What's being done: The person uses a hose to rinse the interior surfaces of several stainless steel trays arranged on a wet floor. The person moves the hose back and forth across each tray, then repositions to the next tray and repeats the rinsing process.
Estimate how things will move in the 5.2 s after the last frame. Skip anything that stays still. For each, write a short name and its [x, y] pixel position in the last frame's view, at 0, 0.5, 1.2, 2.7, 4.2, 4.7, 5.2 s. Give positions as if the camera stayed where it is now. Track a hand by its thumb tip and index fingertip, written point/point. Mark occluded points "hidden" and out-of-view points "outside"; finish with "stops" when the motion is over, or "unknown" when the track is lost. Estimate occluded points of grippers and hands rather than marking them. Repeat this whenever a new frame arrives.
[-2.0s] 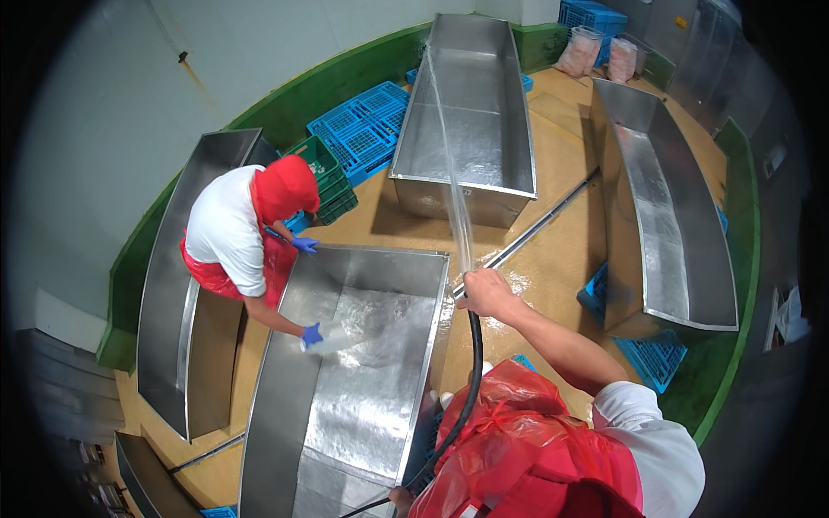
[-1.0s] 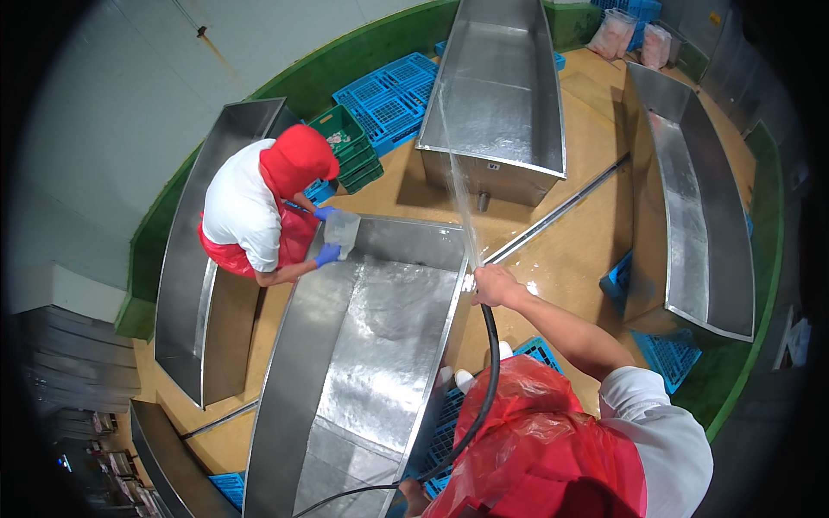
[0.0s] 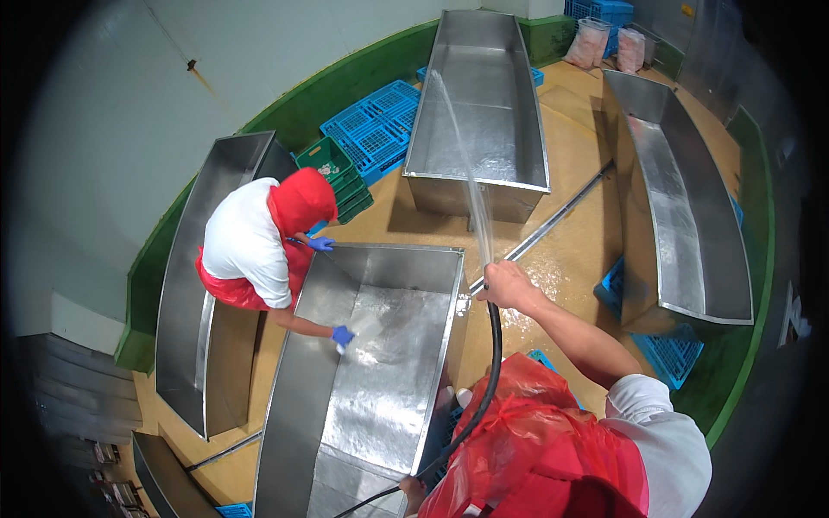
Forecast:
black rubber water hose: [484, 403] [487, 394] [495, 428] [519, 398] [503, 358] [479, 334] [485, 300]
left hand: [418, 479]/[417, 481] [421, 474]/[413, 474] [405, 487]/[408, 487] [434, 479]/[433, 479] [425, 441]/[424, 441] [406, 427]/[407, 424] [408, 408]/[412, 407]
right hand: [483, 298]/[495, 286] [493, 294]/[508, 283] [523, 323]/[534, 313] [567, 312]/[567, 313] [552, 288]/[557, 293] [507, 257]/[515, 256] [507, 221]/[514, 215]

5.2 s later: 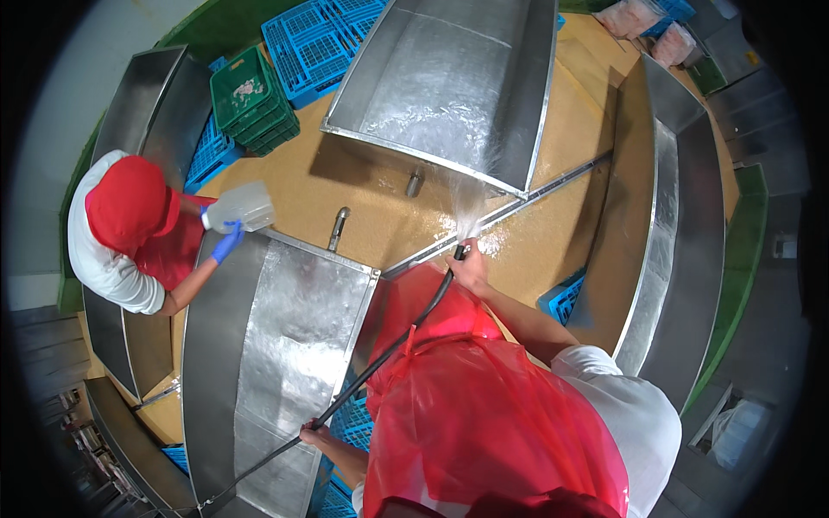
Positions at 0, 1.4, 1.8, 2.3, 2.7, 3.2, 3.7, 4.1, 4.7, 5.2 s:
black rubber water hose: [392, 348] [386, 307] [380, 314] [379, 317] [382, 315] [384, 316] [385, 319] [361, 319] [307, 330] [251, 319]
left hand: [301, 427]/[304, 428] [300, 378]/[300, 379] [306, 384]/[307, 387] [304, 391]/[304, 393] [303, 390]/[303, 390] [309, 394]/[308, 391] [306, 403]/[307, 402] [279, 422]/[280, 421] [238, 433]/[239, 431] [193, 426]/[194, 424]
right hand: [450, 259]/[464, 247] [436, 218]/[462, 198] [420, 216]/[442, 192] [416, 213]/[437, 187] [422, 212]/[443, 186] [420, 212]/[441, 184] [415, 208]/[425, 185] [380, 205]/[385, 198] [326, 217]/[331, 221] [261, 221]/[267, 225]

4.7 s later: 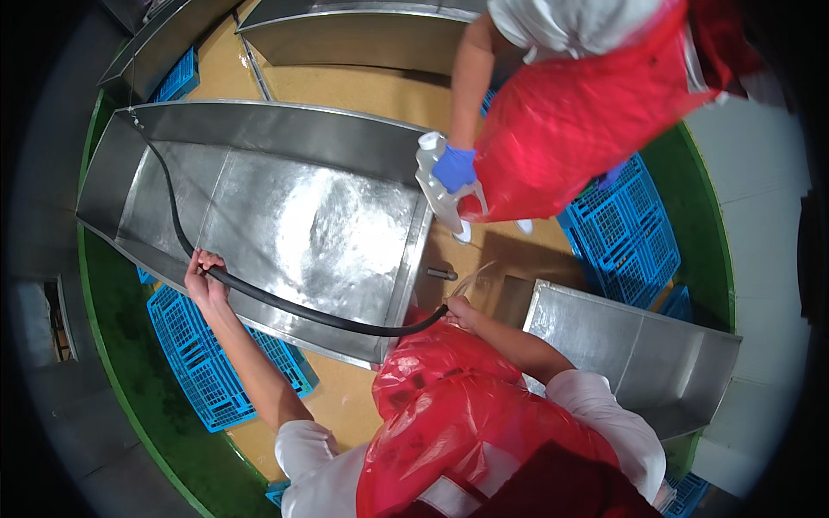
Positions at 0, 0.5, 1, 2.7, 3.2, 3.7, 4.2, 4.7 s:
black rubber water hose: [326, 320] [327, 263] [407, 170] outside outside outside outside outside
left hand: [195, 251]/[197, 254] [182, 211]/[185, 215] [271, 122]/[273, 124] outside outside outside outside outside
right hand: [443, 299]/[440, 303] [435, 223]/[431, 228] [483, 140]/[482, 142] [563, 11]/[567, 13] outside [553, 23]/[559, 30] [540, 12]/[547, 18] outside

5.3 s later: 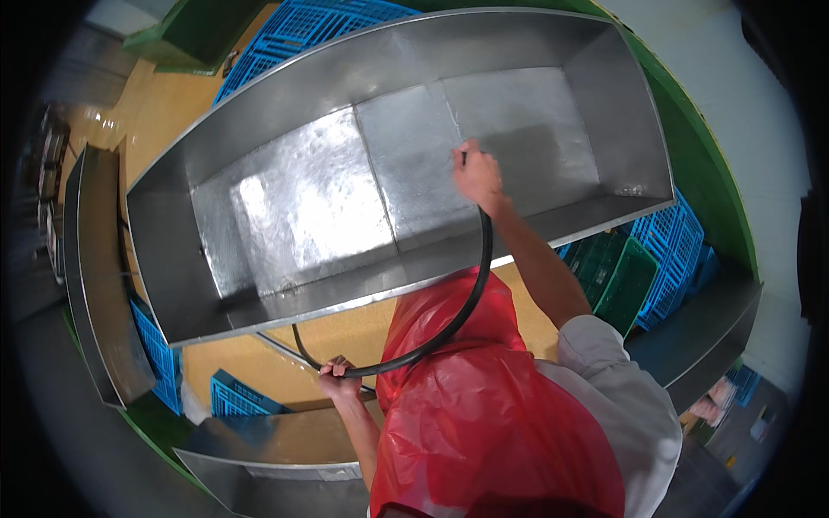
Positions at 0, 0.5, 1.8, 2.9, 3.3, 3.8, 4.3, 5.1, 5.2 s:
black rubber water hose: [457, 322] [474, 331] [407, 332] [264, 384] [264, 395] [257, 381] [259, 368] [283, 365] [282, 369]
left hand: [326, 366]/[327, 367] [339, 357]/[341, 359] [301, 362]/[302, 364] [261, 423]/[263, 424] [266, 433]/[266, 434] [263, 441]/[263, 441] [263, 441]/[263, 441] [256, 446]/[257, 445] [251, 446]/[252, 445]
right hand: [457, 152]/[466, 152] [504, 156]/[514, 159] [445, 152]/[459, 152] [178, 278]/[182, 267] [182, 323]/[183, 312] [191, 342]/[194, 332] [191, 324]/[203, 319] [257, 335]/[257, 331] [258, 332]/[258, 329]

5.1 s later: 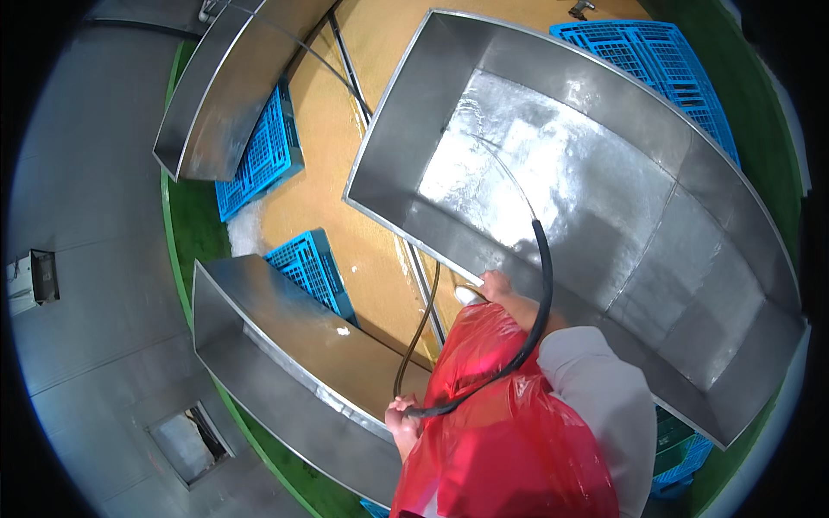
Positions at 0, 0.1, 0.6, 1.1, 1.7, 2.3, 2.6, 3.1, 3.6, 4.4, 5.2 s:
black rubber water hose: [521, 359] [513, 359] [491, 367] [430, 388] [462, 392] [491, 381] [515, 377] [507, 368] [395, 389] [400, 392] [294, 306]
left hand: [394, 403]/[396, 402] [385, 397]/[386, 397] [374, 371]/[374, 372] [322, 416]/[320, 418] [322, 409]/[322, 409] [357, 387]/[357, 392] [391, 366]/[387, 367] [345, 272]/[374, 271] [281, 229]/[281, 239] [276, 175]/[273, 186] [252, 123]/[246, 134]
right hand: [483, 286]/[481, 281] [480, 282]/[479, 277] [572, 239]/[561, 238] [483, 235]/[479, 232] [490, 290]/[491, 278] [567, 218]/[566, 215] [606, 226]/[611, 218] [676, 346]/[681, 347] [631, 442]/[632, 448] [609, 429]/[609, 430] [526, 406]/[527, 409]

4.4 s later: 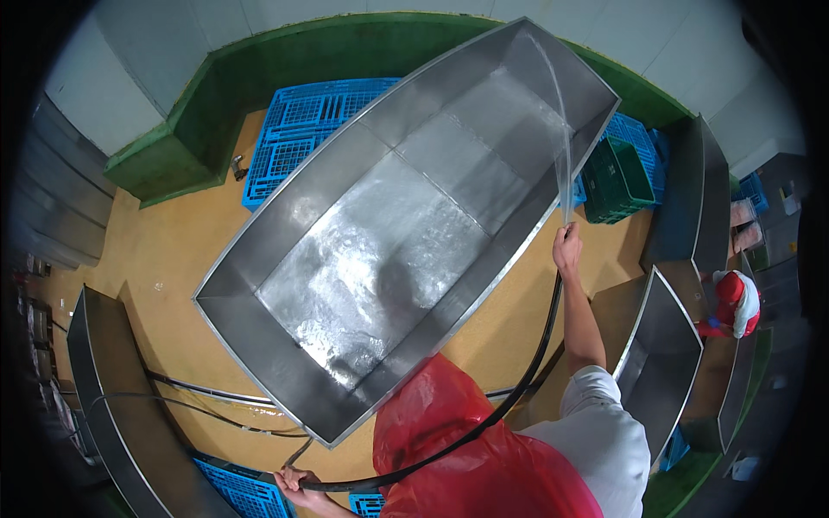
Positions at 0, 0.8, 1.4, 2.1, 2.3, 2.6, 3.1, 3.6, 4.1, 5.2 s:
black rubber water hose: [499, 413] [400, 496] outside [223, 509] [203, 494] [175, 463] [142, 374] [140, 342] [123, 320] [122, 322]
left hand: [274, 474]/[283, 481] [218, 473]/[226, 482] [164, 474]/[169, 483] [117, 397]/[120, 402] [101, 384]/[104, 390] [87, 357]/[89, 362] [80, 293]/[81, 300] [85, 246]/[84, 253] [97, 220]/[96, 228] [105, 213]/[101, 220]
right hand: [563, 227]/[566, 228] [533, 305]/[538, 304] [514, 365]/[517, 361] [408, 416]/[418, 415] [390, 418]/[400, 416] [366, 397]/[378, 399] [327, 303]/[341, 309] [312, 351]/[321, 360] [276, 320]/[287, 327] [257, 331]/[268, 340]

